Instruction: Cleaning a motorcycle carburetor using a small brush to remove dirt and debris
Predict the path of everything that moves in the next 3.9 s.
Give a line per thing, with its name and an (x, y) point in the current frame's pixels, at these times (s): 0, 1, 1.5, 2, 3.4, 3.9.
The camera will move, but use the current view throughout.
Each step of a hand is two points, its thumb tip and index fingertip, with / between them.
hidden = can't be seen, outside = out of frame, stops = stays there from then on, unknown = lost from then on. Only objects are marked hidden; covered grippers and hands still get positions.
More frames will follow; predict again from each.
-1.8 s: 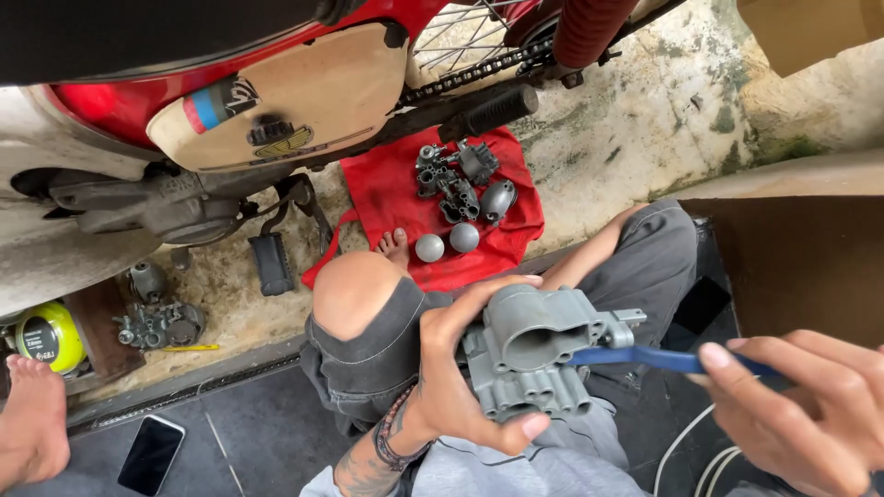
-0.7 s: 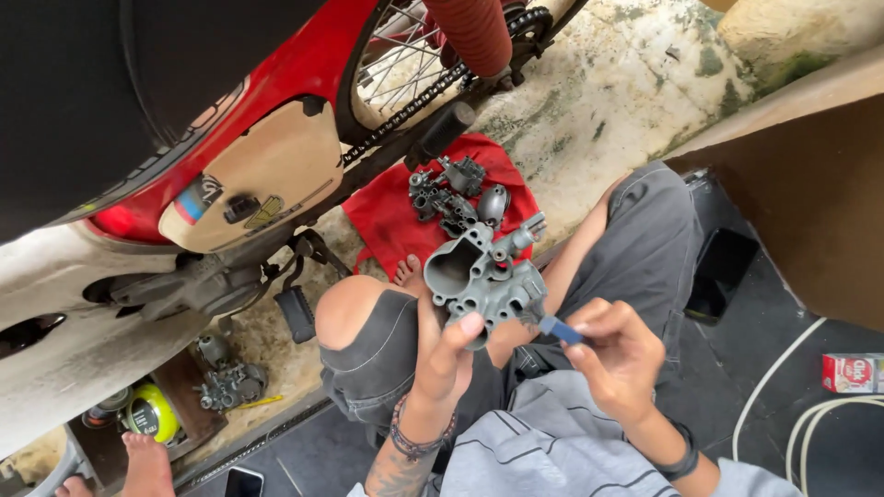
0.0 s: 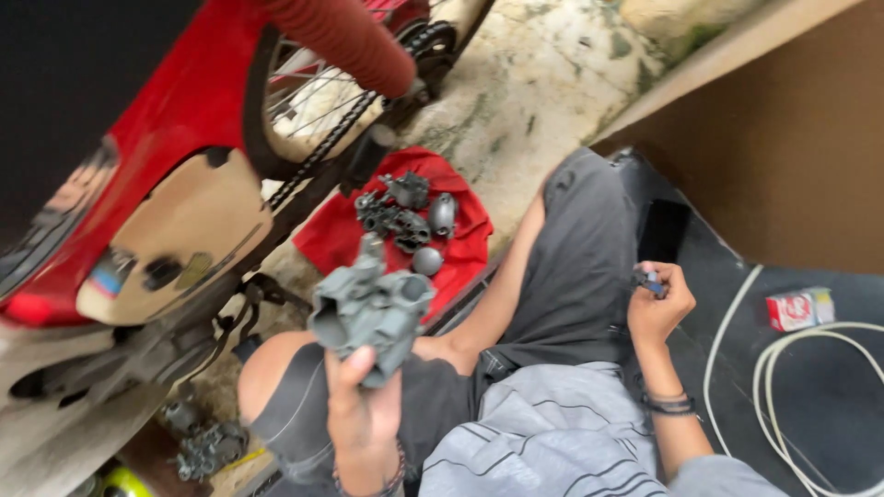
gray metal carburetor body: (370, 309) (372, 291) (393, 290) (411, 264) (395, 258) (384, 240)
small blue brush: (651, 283) (451, 336) (451, 313) (458, 324) (540, 276) (461, 269)
left hand: (369, 358)/(353, 293) (342, 310)/(360, 280) (365, 310)/(383, 274) (413, 301)/(404, 263) (383, 288)/(367, 219) (372, 286)/(372, 223)
right hand: (652, 281)/(646, 278) (463, 340)/(457, 363) (460, 314)/(445, 339) (464, 337)/(464, 363) (539, 275)/(523, 295) (432, 285)/(458, 280)

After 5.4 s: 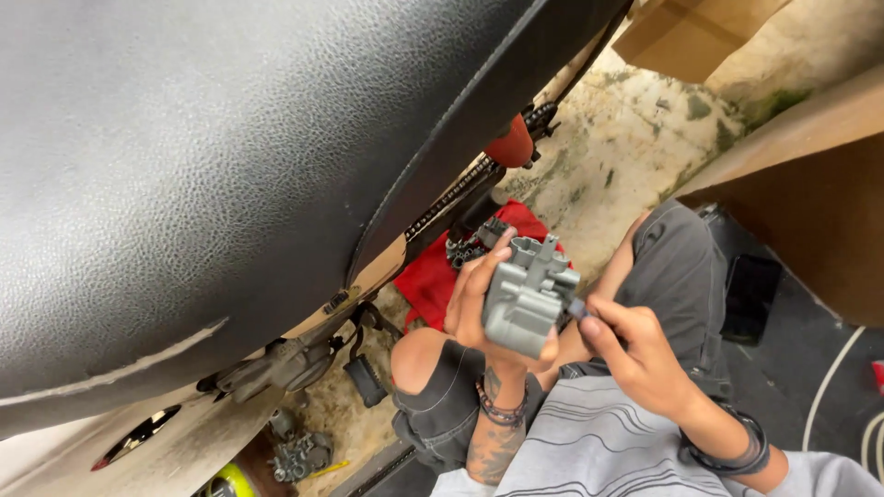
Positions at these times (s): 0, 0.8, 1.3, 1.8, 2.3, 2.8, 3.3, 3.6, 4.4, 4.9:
gray metal carburetor body: (529, 295) (517, 285) (514, 284) (518, 291) (512, 284) (508, 295) (511, 297) (512, 300) (523, 319) (514, 322)
small blue brush: (591, 316) (586, 319) (573, 340) (587, 328) (580, 334) (590, 324) (585, 340) (587, 341) (599, 330) (622, 300)
left hand: (557, 320)/(508, 249) (522, 311)/(507, 244) (516, 311)/(504, 247) (531, 317)/(509, 250) (516, 306)/(501, 248) (501, 317)/(500, 259) (503, 323)/(502, 263) (508, 325)/(495, 256) (561, 350)/(526, 269) (503, 356)/(503, 278)
right hand: (587, 324)/(598, 346) (575, 312)/(583, 328) (566, 338)/(583, 356) (582, 326)/(591, 353) (575, 328)/(596, 358) (584, 316)/(608, 353) (582, 330)/(603, 361) (586, 345)/(598, 350) (598, 336)/(612, 339) (620, 303)/(630, 312)

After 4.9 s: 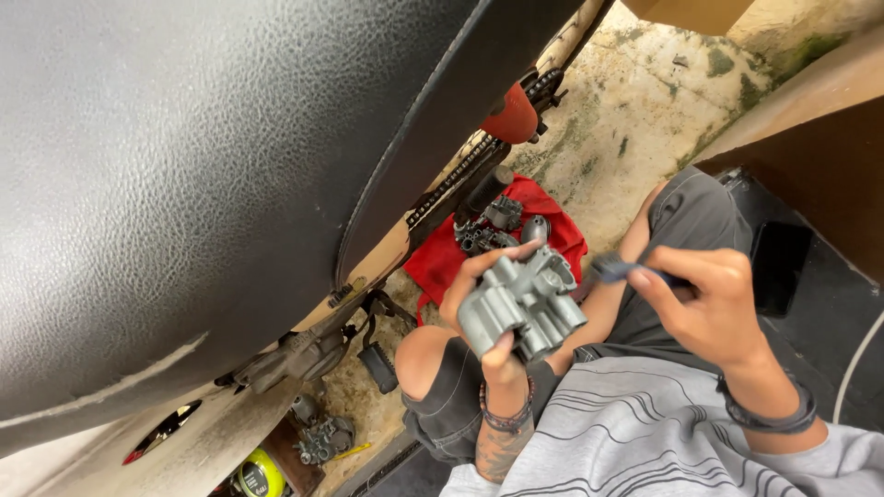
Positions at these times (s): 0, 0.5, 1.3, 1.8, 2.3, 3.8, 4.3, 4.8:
gray metal carburetor body: (522, 304) (522, 316) (523, 318) (513, 316) (533, 315) (552, 297) (571, 313) (561, 308)
small blue brush: (639, 272) (621, 296) (619, 303) (633, 267) (657, 295) (628, 340) (647, 330) (677, 274)
left hand: (512, 341)/(509, 256) (519, 358)/(505, 268) (539, 349)/(507, 269) (511, 352)/(499, 266) (549, 349)/(525, 263) (621, 327)/(527, 250) (596, 337)/(548, 264) (589, 344)/(541, 258)
right hand: (637, 275)/(648, 284) (612, 296)/(628, 301) (612, 299)/(624, 298) (620, 281)/(641, 289) (641, 310)/(663, 291) (628, 331)/(595, 318) (653, 329)/(624, 327) (676, 295)/(673, 268)

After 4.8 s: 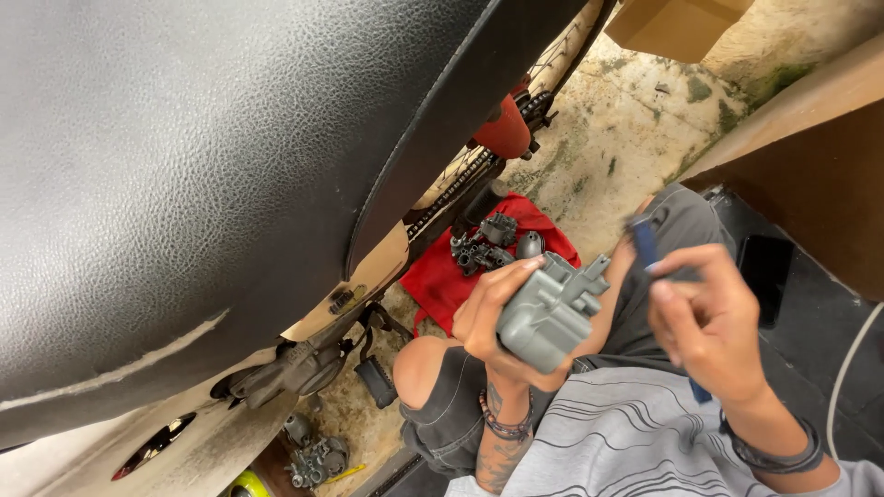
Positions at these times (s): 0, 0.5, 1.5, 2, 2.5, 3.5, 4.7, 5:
gray metal carburetor body: (551, 309) (496, 294) (493, 285) (493, 289) (500, 291) (509, 295) (520, 294) (520, 293)
small blue brush: (659, 280) (625, 295) (562, 307) (570, 289) (575, 283) (577, 299) (576, 308) (573, 306)
left hand: (578, 342)/(533, 263) (471, 313)/(478, 243) (448, 293)/(461, 243) (454, 296)/(459, 249) (457, 299)/(464, 252) (464, 302)/(487, 250) (475, 297)/(493, 253) (477, 295)/(494, 250)
right hand: (659, 300)/(655, 275) (636, 303)/(626, 276) (560, 318)/(556, 306) (565, 300)/(566, 297) (566, 302)/(568, 298) (570, 310)/(568, 308) (568, 326)/(565, 324) (565, 325)/(563, 323)

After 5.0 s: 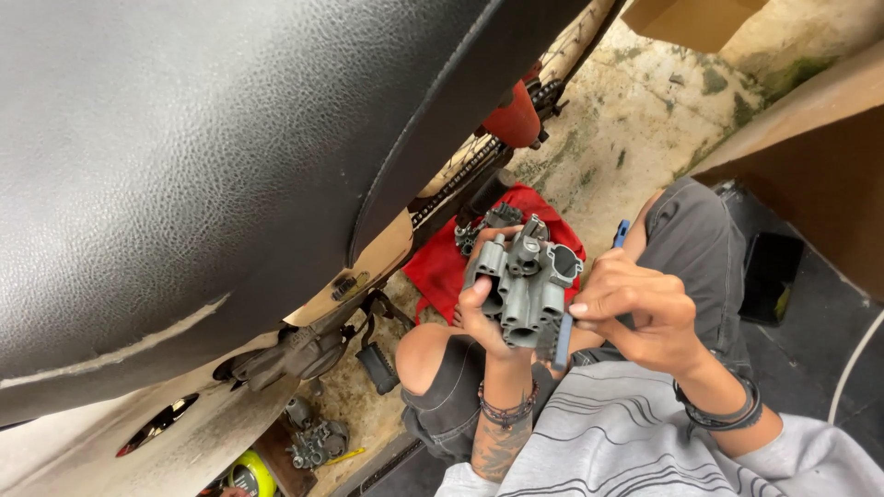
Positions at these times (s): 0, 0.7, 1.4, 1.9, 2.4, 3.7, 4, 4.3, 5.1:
gray metal carburetor body: (526, 286) (525, 287) (514, 290) (570, 294) (547, 293) (519, 304) (521, 299) (519, 304) (537, 310)
small blue brush: (580, 300) (580, 312) (602, 323) (616, 330) (624, 322) (628, 292) (609, 292) (636, 285) (636, 283)
left hand: (483, 286)/(501, 242) (481, 289)/(501, 246) (532, 314)/(490, 252) (608, 315)/(565, 260) (588, 318)/(527, 245) (495, 325)/(504, 249) (509, 324)/(503, 248) (504, 330)/(505, 254) (548, 338)/(528, 259)
right hand: (571, 319)/(569, 317) (574, 321)/(572, 321) (602, 331)/(600, 318) (610, 339)/(602, 336) (624, 336)/(618, 334) (616, 304)/(615, 287) (610, 300)/(611, 293) (628, 290)/(634, 279) (637, 292)/(650, 280)

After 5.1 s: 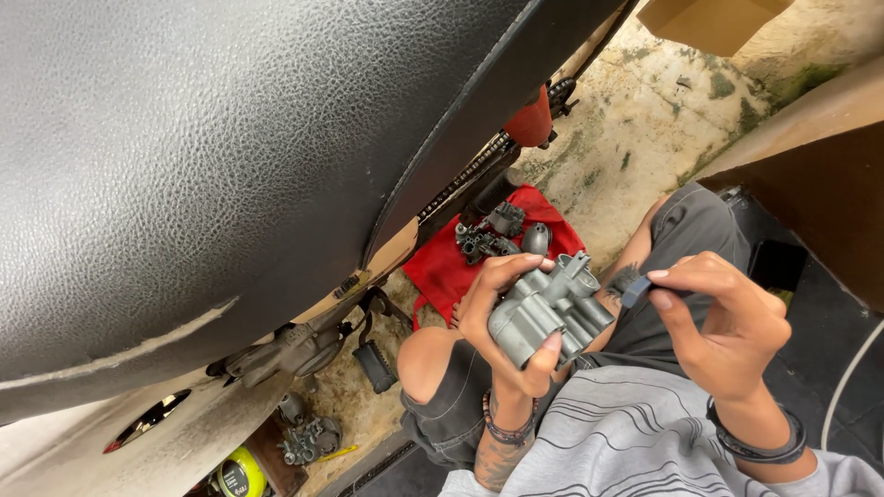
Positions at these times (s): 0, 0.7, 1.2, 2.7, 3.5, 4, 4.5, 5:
gray metal carburetor body: (548, 312) (548, 306) (553, 308) (554, 310) (552, 311) (550, 310) (528, 318) (496, 278)
small blue brush: (646, 284) (716, 244) (719, 245) (730, 247) (730, 240) (721, 244) (687, 241) (566, 316)
left hand: (560, 341)/(540, 259) (566, 334)/(542, 255) (570, 336)/(547, 258) (570, 338)/(548, 261) (567, 342)/(549, 262) (565, 341)/(547, 262) (494, 331)/(519, 257) (456, 281)/(482, 229)
right hand: (648, 294)/(661, 282) (631, 277)/(609, 285) (637, 272)/(613, 286) (659, 277)/(620, 290) (642, 267)/(617, 284) (640, 265)/(611, 282) (685, 245)/(694, 240) (567, 324)/(572, 300)

